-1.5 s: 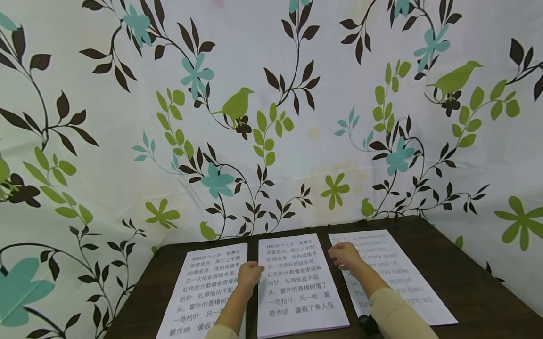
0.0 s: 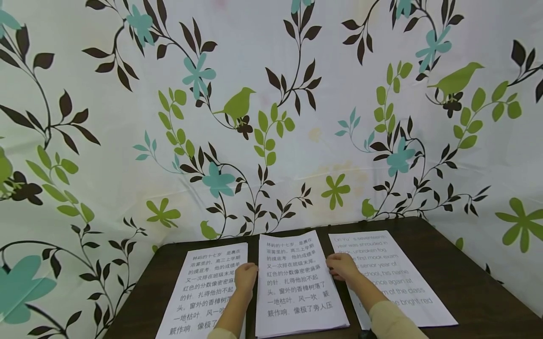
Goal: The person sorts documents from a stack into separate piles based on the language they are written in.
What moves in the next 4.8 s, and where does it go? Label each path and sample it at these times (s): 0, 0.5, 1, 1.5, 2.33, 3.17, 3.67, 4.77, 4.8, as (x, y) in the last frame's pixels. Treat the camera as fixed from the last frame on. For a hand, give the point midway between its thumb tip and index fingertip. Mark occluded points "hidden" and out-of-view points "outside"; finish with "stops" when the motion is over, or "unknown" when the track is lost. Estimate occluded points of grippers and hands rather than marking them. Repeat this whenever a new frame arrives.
white sheet with Chinese text: (295, 278) (295, 278) (298, 275) (291, 267) (261, 264) (227, 266) (214, 275) (212, 285) (212, 285)
left hand: (252, 270) (255, 277) (258, 278) (250, 269) (218, 264) (184, 266) (170, 277) (165, 293) (165, 293)
right hand: (328, 265) (327, 271) (328, 273) (322, 262) (291, 258) (261, 265) (246, 276) (240, 292) (240, 292)

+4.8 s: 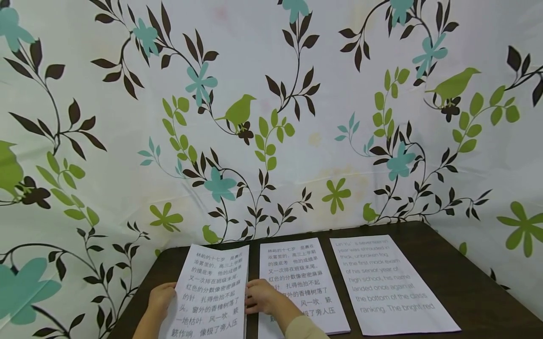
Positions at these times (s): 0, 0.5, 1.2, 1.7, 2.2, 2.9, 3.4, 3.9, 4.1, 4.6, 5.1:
left hand: (166, 296) (166, 288) (179, 277) (207, 268) (226, 266) (246, 271) (257, 278) (257, 278) (258, 276) (258, 281) (262, 291)
right hand: (241, 295) (238, 297) (252, 287) (273, 274) (292, 266) (316, 270) (326, 275) (328, 276) (328, 274) (331, 274) (334, 283)

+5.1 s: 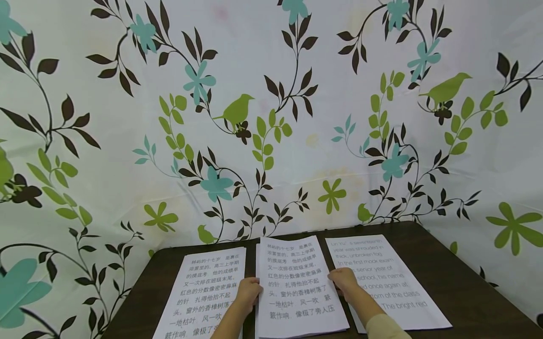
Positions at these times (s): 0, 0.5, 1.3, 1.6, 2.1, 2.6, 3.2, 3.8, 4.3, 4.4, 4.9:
white sheet with Chinese text: (296, 282) (299, 282) (278, 271) (266, 269) (249, 270) (232, 274) (215, 278) (208, 288) (207, 291) stops
left hand: (259, 291) (262, 291) (239, 279) (226, 279) (208, 279) (189, 285) (170, 290) (164, 298) (161, 303) stops
right hand: (330, 282) (334, 283) (314, 267) (302, 263) (285, 262) (269, 265) (252, 271) (242, 281) (238, 290) (238, 293) (240, 294)

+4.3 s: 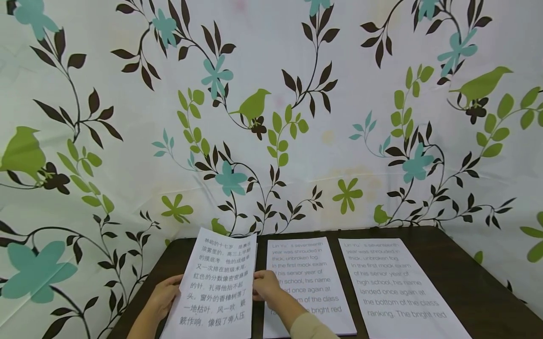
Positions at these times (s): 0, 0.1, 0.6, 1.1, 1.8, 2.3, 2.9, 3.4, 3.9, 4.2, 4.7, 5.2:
left hand: (175, 291) (175, 292) (175, 292) (172, 285) (179, 278) (195, 273) (218, 267) (234, 268) (252, 268) (259, 270) (262, 272) (264, 273)
right hand: (248, 284) (249, 288) (250, 289) (248, 291) (254, 287) (270, 278) (291, 273) (313, 269) (326, 270) (334, 270) (340, 276) (337, 276)

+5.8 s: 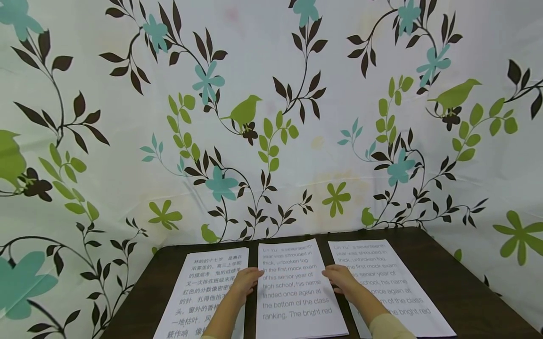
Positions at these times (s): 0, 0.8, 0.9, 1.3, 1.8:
right hand: (324, 276) (327, 285) (328, 286) (330, 285) (336, 279)

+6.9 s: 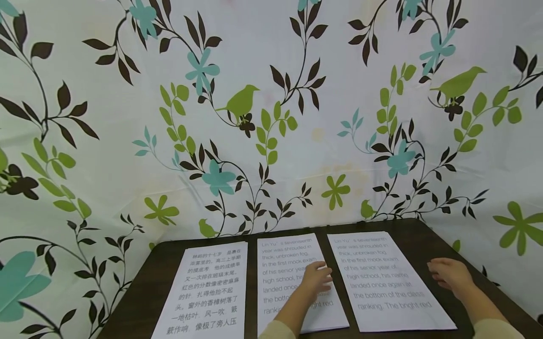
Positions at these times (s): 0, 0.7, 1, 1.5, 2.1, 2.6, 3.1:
left hand: (328, 271) (305, 263) (295, 260) (279, 260) (259, 264) (252, 271) (254, 273)
right hand: (434, 267) (404, 255) (391, 254) (373, 256) (352, 261) (339, 266) (328, 270)

